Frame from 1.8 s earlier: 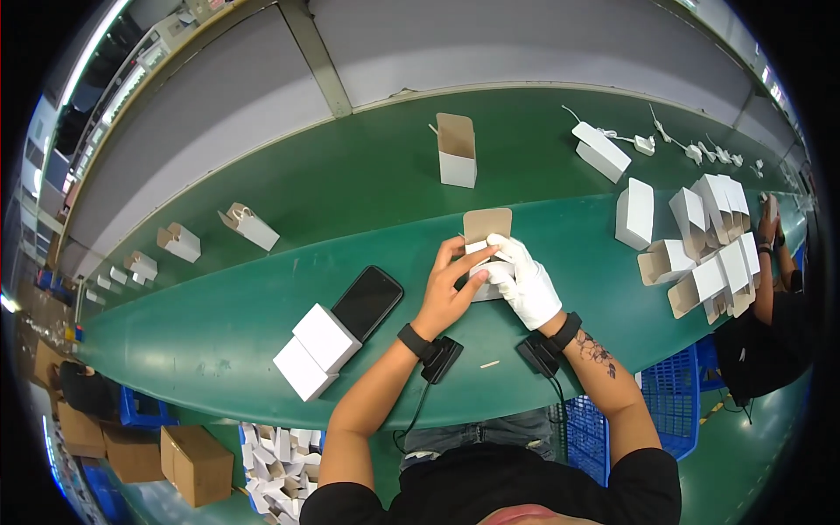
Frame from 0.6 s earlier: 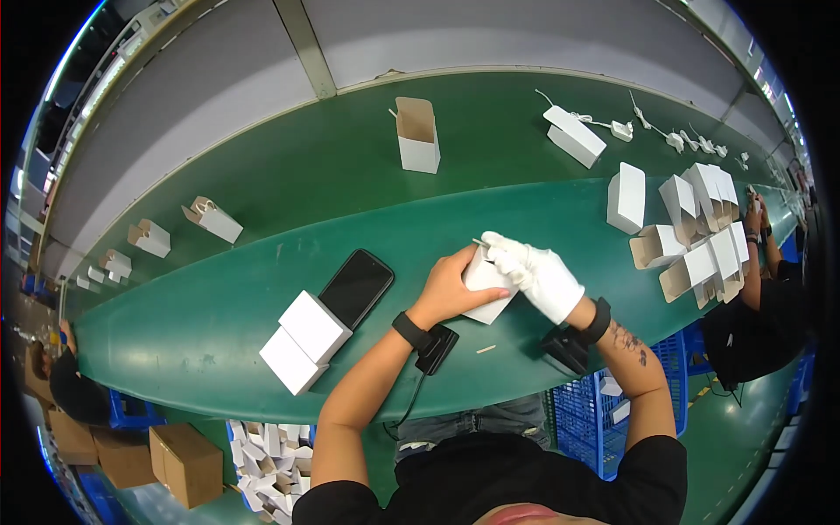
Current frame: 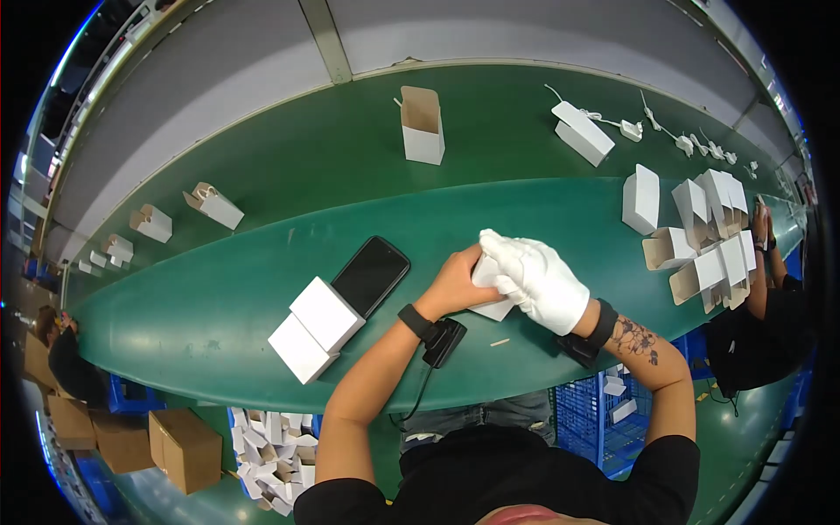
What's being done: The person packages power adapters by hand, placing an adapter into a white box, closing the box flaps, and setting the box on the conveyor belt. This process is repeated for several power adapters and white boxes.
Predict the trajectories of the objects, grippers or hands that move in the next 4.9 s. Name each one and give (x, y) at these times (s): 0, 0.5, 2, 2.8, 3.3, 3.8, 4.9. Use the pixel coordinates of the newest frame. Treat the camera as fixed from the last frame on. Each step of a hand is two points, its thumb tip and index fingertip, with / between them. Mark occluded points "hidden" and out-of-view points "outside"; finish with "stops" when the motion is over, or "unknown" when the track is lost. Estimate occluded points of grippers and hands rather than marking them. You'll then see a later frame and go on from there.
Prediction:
white cardboard box: (493, 286) (492, 285) (482, 244) (359, 270) (368, 280) stops
white power adapter with cable: (631, 130) (631, 130) (631, 130) (631, 130) (631, 130) (583, 128) (469, 375)
left hand: (510, 293)/(502, 249) (511, 290)/(502, 244) (408, 217)/(413, 205) (534, 354)/(550, 339) (565, 302)/(573, 302) (566, 301)/(572, 302) (399, 253)/(416, 222)
right hand: (502, 280)/(490, 234) (500, 275)/(484, 241) (489, 241)/(477, 194) (353, 273)/(355, 250) (523, 117)/(532, 99) (591, 127)/(594, 115) (496, 348)/(494, 303)

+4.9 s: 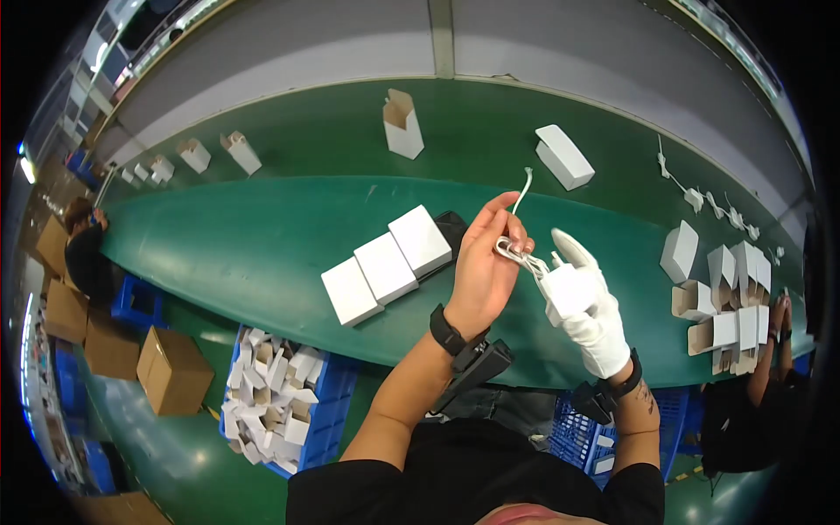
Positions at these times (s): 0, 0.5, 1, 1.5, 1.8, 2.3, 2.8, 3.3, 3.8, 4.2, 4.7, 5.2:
white cardboard box: (403, 127) (403, 127) (453, 119) (577, 236) (598, 274) (595, 232) (621, 258) (629, 263) (623, 275) (611, 295) (591, 296) (518, 231)
white power adapter with cable: (562, 289) (606, 232) (661, 222) (657, 234) (646, 236) (631, 239) hidden hidden hidden hidden hidden hidden
left hand: (493, 212)/(512, 192) (494, 189)/(493, 150) (441, 140)/(431, 107) (539, 230)/(563, 209) (573, 295)/(591, 256) (602, 269)/(584, 219) (609, 266)/(612, 230) (613, 268)/(622, 252) (618, 291)/(608, 258) (608, 308)/(595, 277) (583, 306)/(572, 279) (583, 357)/(592, 342)
right hand: (559, 302)/(558, 272) (571, 274)/(579, 235) (644, 254)/(619, 238) (629, 264)/(610, 240) (603, 290)/(602, 267) (624, 268)/(636, 235) (609, 263)/(627, 236) (626, 262)/(637, 232) (625, 270)/(624, 245) (610, 294)/(609, 262) (591, 293)/(587, 261) (500, 205)/(501, 207)

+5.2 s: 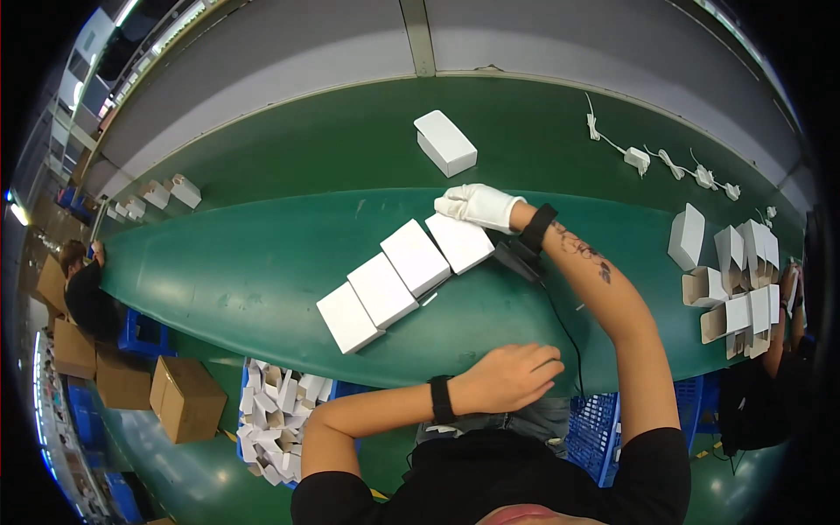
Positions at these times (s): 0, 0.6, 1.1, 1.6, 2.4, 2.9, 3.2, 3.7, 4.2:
white cardboard box: (459, 240) (432, 212) (432, 212) (431, 205) (460, 232) stops
white cardboard box: (445, 143) (422, 138) (446, 148) (447, 169) stops
white power adapter with cable: (637, 159) (637, 159) (637, 159) (637, 159) (637, 159) (615, 175) (626, 205) (622, 285) (552, 302)
left hand: (549, 381)/(559, 364) (601, 375)/(591, 371) (609, 356)/(598, 358) (614, 351)/(601, 353) (610, 359)/(599, 358) (614, 347)/(601, 350) (604, 318)/(596, 333) (535, 225)/(569, 240) (542, 244)/(570, 244)
right hand: (440, 211)/(446, 212) (430, 166)/(442, 127) (474, 179)/(457, 148) (446, 227)/(444, 186) (544, 184)/(553, 150) (604, 165)/(599, 154) (627, 199)/(606, 185) (612, 300)/(609, 276) (548, 334)/(562, 285)

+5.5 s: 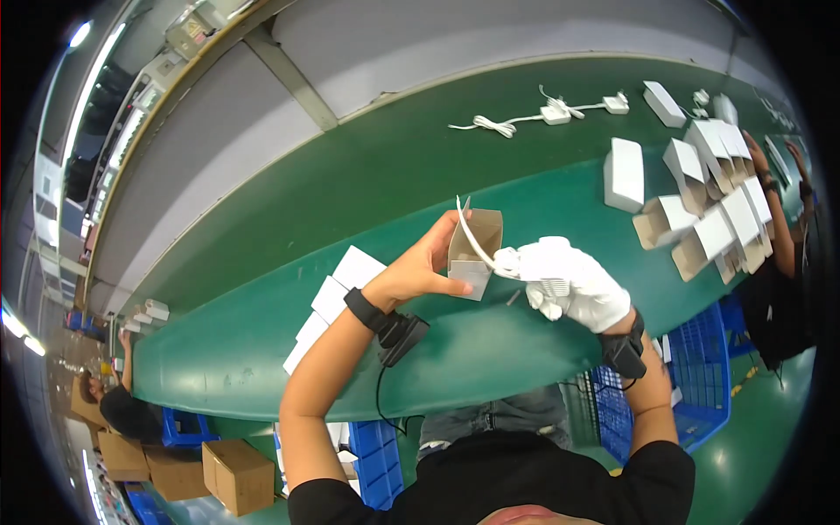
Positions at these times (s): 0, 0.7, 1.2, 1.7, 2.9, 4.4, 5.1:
white cardboard box: (472, 256) (536, 279) (520, 273) (541, 284) (396, 150) (354, 157) (354, 157)
white power adapter with cable: (538, 262) (583, 285) (568, 275) (561, 294) hidden hidden hidden
white power adapter with cable: (555, 114) (555, 114) (555, 114) (555, 114) (555, 114) (567, 218) (528, 250)
left hand: (472, 295)/(479, 214) (540, 311)/(538, 245) (525, 304)/(529, 244) (541, 329)/(552, 259) (489, 230)/(460, 206) (479, 210)/(527, 210) (511, 228)/(529, 217)
right hand: (567, 267)/(524, 245) (569, 283)/(560, 251) (588, 303)/(592, 257) (557, 303)/(553, 291) (393, 154)/(392, 125) (558, 227)/(558, 227) (524, 255)/(530, 238)

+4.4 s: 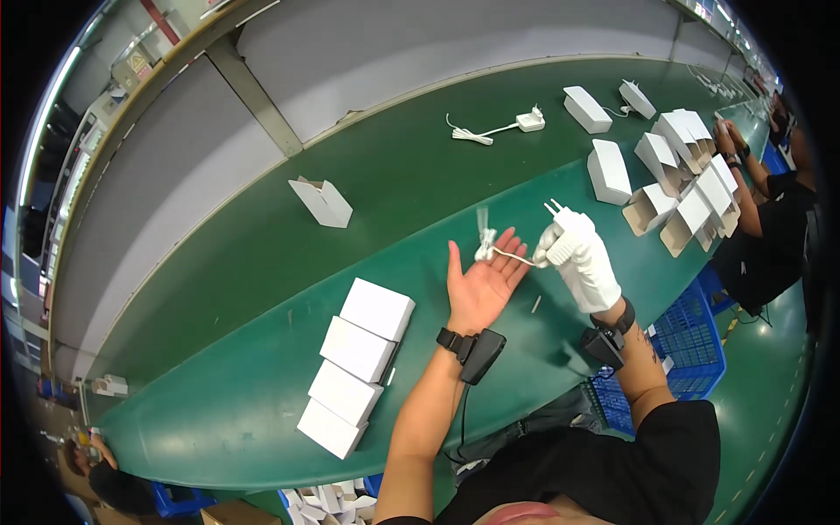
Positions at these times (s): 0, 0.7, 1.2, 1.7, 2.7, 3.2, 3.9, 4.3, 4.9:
white cardboard box: (609, 172) (609, 172) (582, 180) (564, 200) (573, 248) (475, 205) (326, 192) stops
white power adapter with cable: (562, 231) (521, 272) (608, 185) (631, 226) hidden hidden hidden hidden hidden
white power adapter with cable: (530, 121) (530, 121) (530, 121) (530, 121) (530, 121) (530, 121) (490, 126) (497, 130) (578, 197)
left hand: (456, 239)/(507, 229) (498, 253)/(511, 236) (542, 203)/(524, 197) (560, 236)/(516, 184) (577, 296)/(558, 237) (500, 234)/(448, 203) (493, 221)/(446, 198) (513, 216)/(516, 204) (508, 222)/(532, 218)
right hand: (554, 243)/(553, 242) (515, 278)/(515, 258) (599, 173)/(587, 182) (638, 232)/(612, 218) (582, 273)/(572, 265) (476, 208)/(476, 173) (490, 120)/(484, 98) (496, 134)/(490, 119) (564, 208)/(558, 199)

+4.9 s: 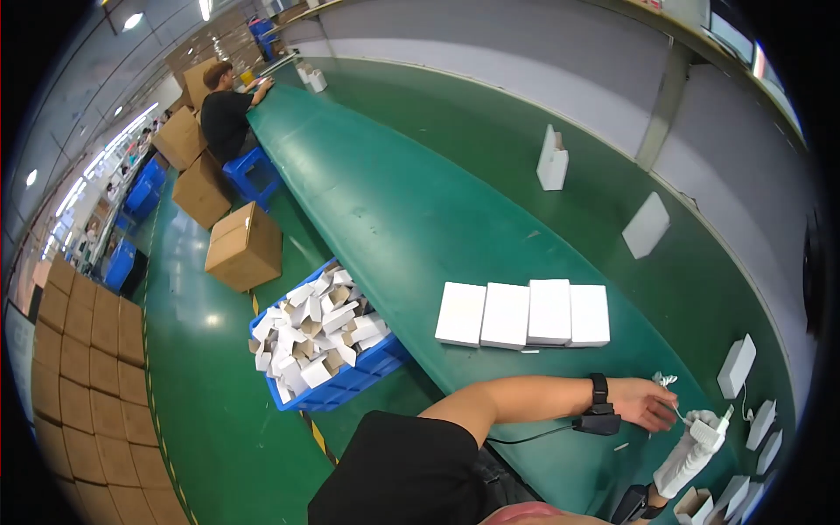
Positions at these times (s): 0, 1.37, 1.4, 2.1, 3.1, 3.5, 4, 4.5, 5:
white cardboard box: (549, 311) (549, 311) (549, 311) (549, 311) (549, 311) (549, 311) (549, 311) (551, 300) (539, 268)
white cardboard box: (736, 366) (708, 362) (702, 362) (667, 408) (679, 276) (670, 276) stops
white cardboard box: (761, 424) (761, 424) (761, 424) (761, 424) (757, 389) (716, 396) (688, 405) stops
white power adapter with cable: (706, 428) (725, 452) (721, 451) (680, 432) hidden hidden hidden hidden hidden
white power adapter with cable: hidden (731, 391) (731, 391) (731, 391) (731, 391) (731, 391) (731, 391) (751, 389) (740, 382)
left hand: (673, 383)/(677, 402) (701, 367)/(717, 357) (691, 369)/(711, 354) (639, 418)/(688, 402) (685, 297)/(678, 247) (723, 350)/(734, 297) (578, 398)/(608, 365) (552, 331)/(567, 270) (541, 345)/(561, 294)
right hand: (695, 422)/(699, 414) (740, 469)/(743, 448) (738, 469)/(740, 445) (674, 437)/(683, 422) (741, 387)/(757, 399) (698, 418)/(721, 404) (749, 399)/(770, 390) (749, 385)/(754, 377) (747, 384)/(752, 378)

